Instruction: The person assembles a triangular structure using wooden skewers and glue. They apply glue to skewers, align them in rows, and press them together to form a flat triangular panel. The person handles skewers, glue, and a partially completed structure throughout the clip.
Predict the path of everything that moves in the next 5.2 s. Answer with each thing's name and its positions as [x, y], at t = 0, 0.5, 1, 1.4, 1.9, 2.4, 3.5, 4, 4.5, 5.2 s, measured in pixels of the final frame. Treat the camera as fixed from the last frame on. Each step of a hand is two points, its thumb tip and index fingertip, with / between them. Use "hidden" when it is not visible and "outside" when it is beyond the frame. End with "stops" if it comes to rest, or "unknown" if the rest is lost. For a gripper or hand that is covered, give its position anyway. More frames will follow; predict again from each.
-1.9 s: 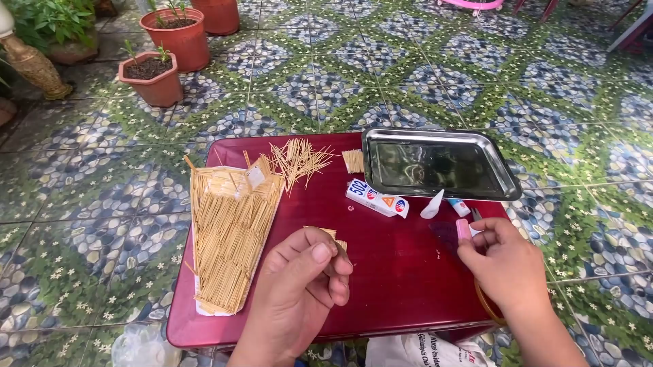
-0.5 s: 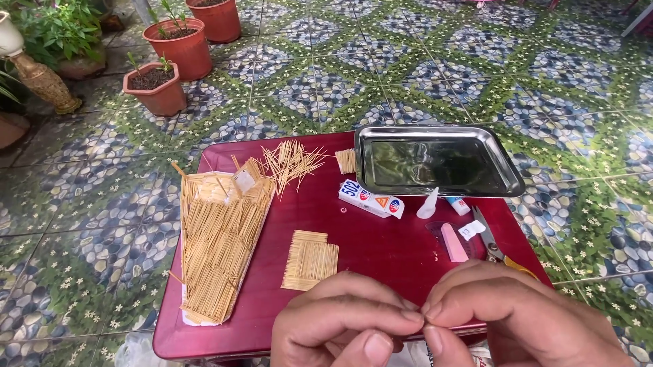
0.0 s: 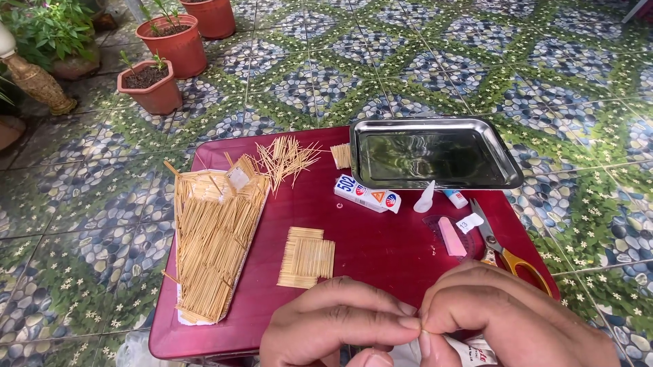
left hand: [382, 349]/[414, 324] [375, 346]/[413, 334] [382, 354]/[410, 327] [370, 346]/[408, 330] [359, 342]/[403, 322] [365, 345]/[411, 330] outside/[431, 309] [345, 328]/[409, 300] [426, 336]/[431, 300] [344, 318]/[413, 303]
right hand: [429, 320]/[422, 341] [423, 322]/[429, 349] [426, 328]/[424, 348] [435, 333]/[422, 352] [424, 317]/[423, 341] [426, 311]/[422, 333] [447, 319]/[428, 337] [425, 301]/[418, 320] [444, 322]/[421, 332] [427, 298]/[418, 312]

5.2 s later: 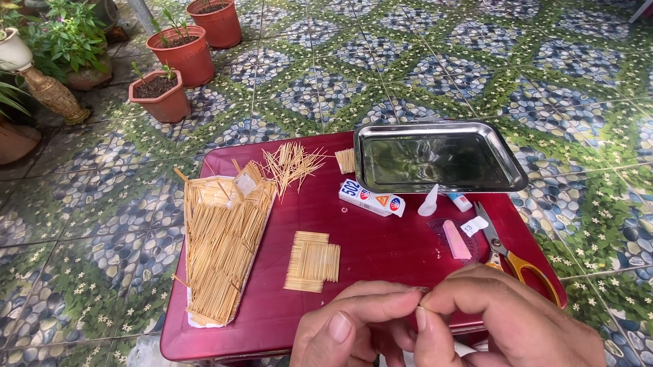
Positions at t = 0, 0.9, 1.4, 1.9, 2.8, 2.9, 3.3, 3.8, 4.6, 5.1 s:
left hand: [346, 317]/[415, 303] [395, 333]/[404, 326] [403, 331]/[408, 327] [400, 330]/[408, 323] [403, 331]/[411, 321] [403, 329]/[412, 322] [419, 330]/[416, 328] [408, 334]/[414, 328] [409, 333]/[413, 328] [415, 334]/[421, 326]
right hand: [428, 298]/[419, 312] [421, 308]/[418, 324] [421, 315]/[423, 349] [439, 314]/[437, 350] [419, 316]/[423, 335] [419, 318]/[422, 335] [430, 322]/[432, 351] [421, 306]/[432, 353] [419, 319]/[431, 339] [450, 327]/[429, 347]

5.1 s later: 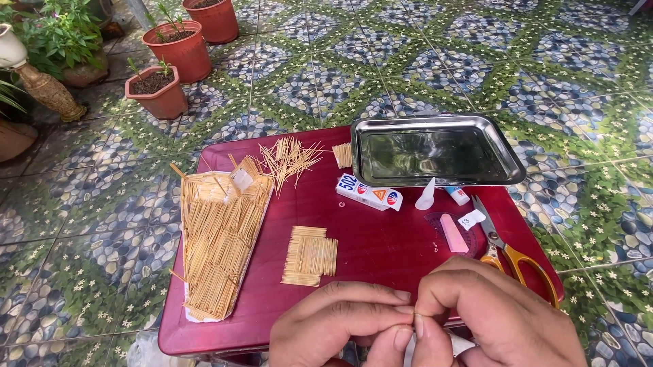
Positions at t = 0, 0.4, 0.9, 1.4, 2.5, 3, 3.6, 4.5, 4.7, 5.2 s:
small square toothpick panel: [317, 255] [317, 255] [317, 255] [317, 255] [317, 255] [317, 255] [317, 255] [313, 279] [334, 281] [361, 286]
left hand: [410, 324]/[416, 316] [402, 327]/[416, 308] [382, 301]/[360, 303] [288, 270]/[303, 287] [370, 317]/[365, 321] [326, 301]/[319, 315] [307, 265]/[305, 235] [325, 275]/[321, 272] [340, 264]/[331, 270] [368, 280]/[359, 291]
right hand: [445, 317]/[424, 336] [440, 315]/[422, 338] [411, 312]/[415, 334] [390, 362]/outside [409, 325]/[399, 327] [419, 320]/[412, 311] [398, 270]/[391, 280] [389, 269]/[385, 276] [376, 285]/[366, 261] [372, 278]/[372, 289]

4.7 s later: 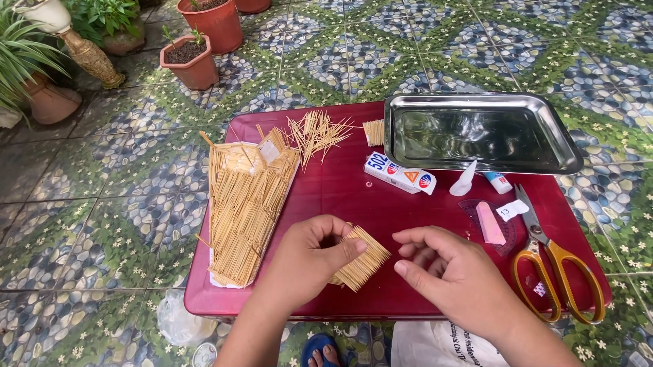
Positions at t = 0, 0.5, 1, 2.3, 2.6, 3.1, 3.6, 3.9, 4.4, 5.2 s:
small square toothpick panel: [359, 259] [388, 268] [409, 252] [438, 220] [437, 229] [437, 235] [440, 240] [435, 245] [431, 246] [429, 244]
long rectangular toothpick panel: [332, 229] [332, 229] [332, 229] [375, 262] [383, 282] [384, 304] [390, 303] [400, 304] [400, 302] [400, 299]
left hand: [365, 243]/[355, 248] [394, 262]/[383, 272] [363, 255]/[347, 257] [374, 245]/[374, 234] [383, 249]/[382, 257] [388, 262]/[389, 259] [394, 261]/[399, 263] [401, 266]/[405, 269] stops
right hand: [401, 268]/[392, 243] [398, 260]/[396, 272] [422, 242]/[421, 251] [447, 222]/[443, 206] [448, 225]/[445, 217] [453, 238]/[453, 235] [441, 238]/[441, 197] [426, 245]/[425, 205] [421, 246]/[420, 209] [416, 248]/[415, 219]

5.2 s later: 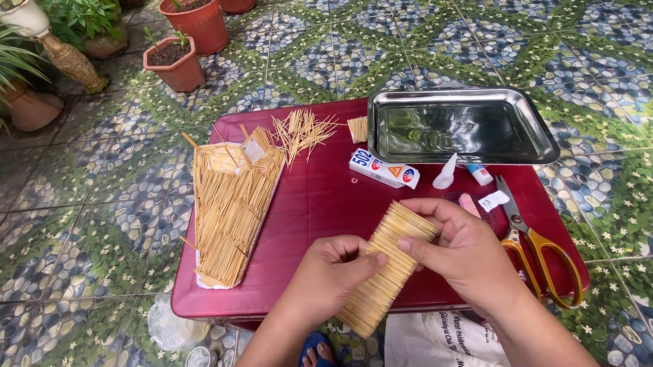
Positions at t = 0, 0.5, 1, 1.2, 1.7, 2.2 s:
small square toothpick panel: [404, 234] [404, 232] [328, 195] [238, 146] [245, 168] [256, 170]
long rectangular toothpick panel: [373, 288] [372, 287] [303, 262] [215, 212] [224, 216] [233, 221]
left hand: [386, 257]/[386, 263] [385, 255]/[384, 263] [309, 228]/[302, 248] [223, 175]/[221, 188] [229, 181]/[225, 184] [244, 187]/[238, 192]
right hand: [399, 242]/[398, 212] [397, 242]/[391, 236] [422, 218]/[402, 208] [418, 217]/[399, 206] [421, 226]/[408, 202] [421, 229]/[409, 206]

